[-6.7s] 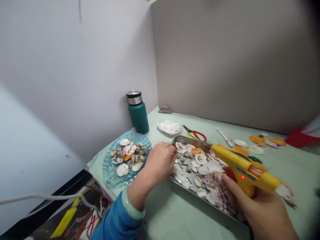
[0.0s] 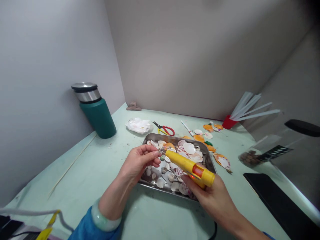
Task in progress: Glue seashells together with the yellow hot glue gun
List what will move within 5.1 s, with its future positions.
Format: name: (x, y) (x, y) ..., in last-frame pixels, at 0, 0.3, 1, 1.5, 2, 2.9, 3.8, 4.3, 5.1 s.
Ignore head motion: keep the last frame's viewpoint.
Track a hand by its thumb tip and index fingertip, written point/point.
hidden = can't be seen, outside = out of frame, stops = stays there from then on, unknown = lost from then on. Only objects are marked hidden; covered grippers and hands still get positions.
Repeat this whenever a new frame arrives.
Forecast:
yellow hot glue gun: (191, 169) (193, 162) (206, 158) (207, 159) (208, 160) (206, 160) (208, 159) (188, 150) (188, 148)
small white seashell: (160, 153) (159, 151) hidden hidden hidden hidden hidden (172, 166) (170, 164)
left hand: (161, 153)/(157, 152) (160, 153)/(158, 153) (157, 160)/(159, 162) (162, 156)/(164, 155) unknown
right hand: (184, 176)/(184, 176) (185, 172)/(184, 168) (196, 166)/(196, 162) (197, 166)/(196, 162) (198, 167)/(196, 162) (197, 168)/(197, 165) (197, 166)/(196, 162) (176, 161)/(178, 162) (175, 160)/(177, 161)

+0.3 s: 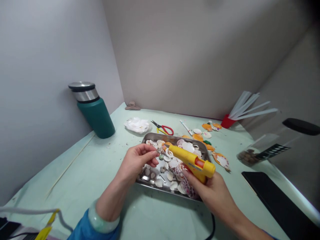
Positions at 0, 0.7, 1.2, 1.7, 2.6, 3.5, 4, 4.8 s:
yellow hot glue gun: (193, 162) (205, 157) (206, 158) (208, 159) (206, 160) (207, 158) (187, 150) (187, 148)
small white seashell: (158, 151) hidden hidden hidden hidden hidden (171, 166) (169, 164)
left hand: (159, 153)/(157, 153) (156, 160)/(159, 162) (161, 156)/(164, 155) unknown
right hand: (184, 172)/(183, 168) (195, 166)/(195, 162) (196, 166)/(196, 162) (197, 166)/(196, 162) (196, 168)/(196, 164) (196, 166)/(195, 162) (175, 161)/(177, 161) (174, 160)/(176, 161)

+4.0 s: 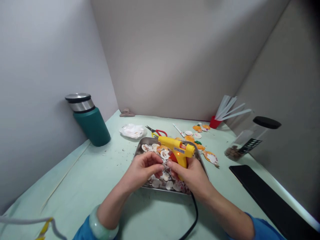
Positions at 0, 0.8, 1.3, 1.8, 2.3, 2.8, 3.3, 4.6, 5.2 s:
yellow hot glue gun: (177, 149) (177, 147) (178, 147) (179, 147) (178, 147) (178, 147) (182, 147) (182, 175) (181, 178)
small white seashell: (165, 165) (163, 163) (162, 162) (156, 160) (162, 163) (164, 161) (159, 158) (156, 156) (156, 156)
left hand: (165, 167)/(161, 165) (164, 167)/(159, 162) (161, 167)/(160, 164) (157, 162)/(156, 159) (158, 166)/(160, 163) (164, 163)/(163, 163) (161, 160)/(160, 159) (157, 157)/(153, 158) (157, 156)/(154, 158)
right hand: (167, 160)/(170, 160) (166, 159)/(169, 160) (167, 160)/(168, 159) (167, 160)/(168, 159) (166, 159)/(169, 159) (166, 159)/(169, 158) (173, 159)/(173, 157) (182, 180)/(178, 169) (181, 181)/(178, 171)

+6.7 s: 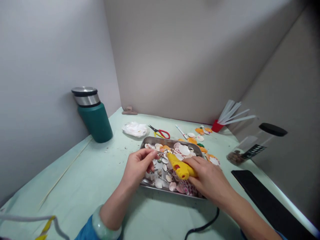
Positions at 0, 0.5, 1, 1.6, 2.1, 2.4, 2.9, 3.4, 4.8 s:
yellow hot glue gun: (180, 167) (192, 155) (187, 153) (187, 157) (185, 171) (184, 171) (183, 174) (184, 172) (183, 168)
small white seashell: (157, 152) (163, 157) (158, 153) (153, 150) (158, 153) (158, 154) (157, 153) (157, 152) (152, 148)
left hand: (158, 151)/(159, 158) (163, 158)/(162, 158) (159, 155)/(158, 156) (155, 151)/(153, 152) (158, 154)/(155, 155) (159, 154)/(156, 157) (158, 154)/(155, 155) (157, 153)/(155, 155) (151, 150)/(151, 151)
right hand: (193, 174)/(182, 165) (181, 164)/(181, 161) (183, 165)/(181, 160) (186, 163)/(189, 165) (186, 176)/(181, 170) (186, 174)/(183, 169) (184, 177)/(181, 169) (186, 175)/(182, 166) (161, 154)/(161, 151)

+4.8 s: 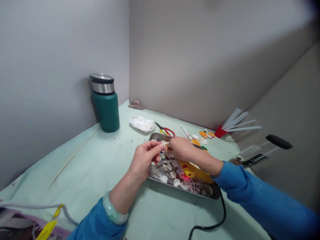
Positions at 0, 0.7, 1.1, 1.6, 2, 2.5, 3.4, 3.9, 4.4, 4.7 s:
small white seashell: (165, 143) (170, 149) (175, 155) (176, 156) (176, 156) (176, 156) (176, 155) stops
left hand: (164, 145)/(163, 146) (171, 150)/(169, 151) (177, 156)/(173, 157) (177, 156)/(173, 158) (178, 157)/(173, 158) (177, 156)/(173, 157) stops
right hand: (168, 151)/(168, 148) (188, 150)/(185, 150) (193, 151)/(190, 149) (187, 154)/(187, 153) (185, 157)/(184, 158) (185, 158)/(185, 154) (184, 158)/(184, 151) (190, 152)/(190, 156) (190, 150)/(188, 153) (193, 148)/(195, 157)

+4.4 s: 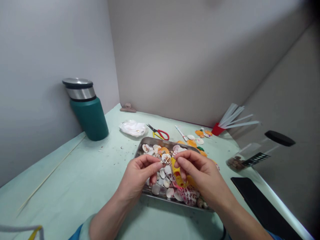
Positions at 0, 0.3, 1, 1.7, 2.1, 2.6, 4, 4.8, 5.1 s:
yellow hot glue gun: (182, 175) (182, 175) (182, 175) (182, 175) (182, 175) (182, 175) (211, 167) (197, 184) (196, 184)
small brown speckled seashell: (175, 160) (174, 161) (169, 162) (171, 161) (169, 163) (169, 162) (168, 182) stops
left hand: (163, 163)/(159, 165) (163, 163)/(160, 165) (163, 163)/(160, 165) (166, 166)/(162, 167) (165, 169)/(164, 169) (166, 168)/(164, 169) (160, 160)/(156, 160) (162, 161)/(158, 162) (162, 161)/(157, 163)
right hand: (178, 157)/(177, 161) (182, 154)/(184, 166) (172, 169)/(172, 160) (173, 164)/(170, 160) (172, 167)/(169, 164) (172, 167)/(169, 163) (200, 176)/(193, 169) (183, 192)/(183, 194) (183, 192)/(183, 195)

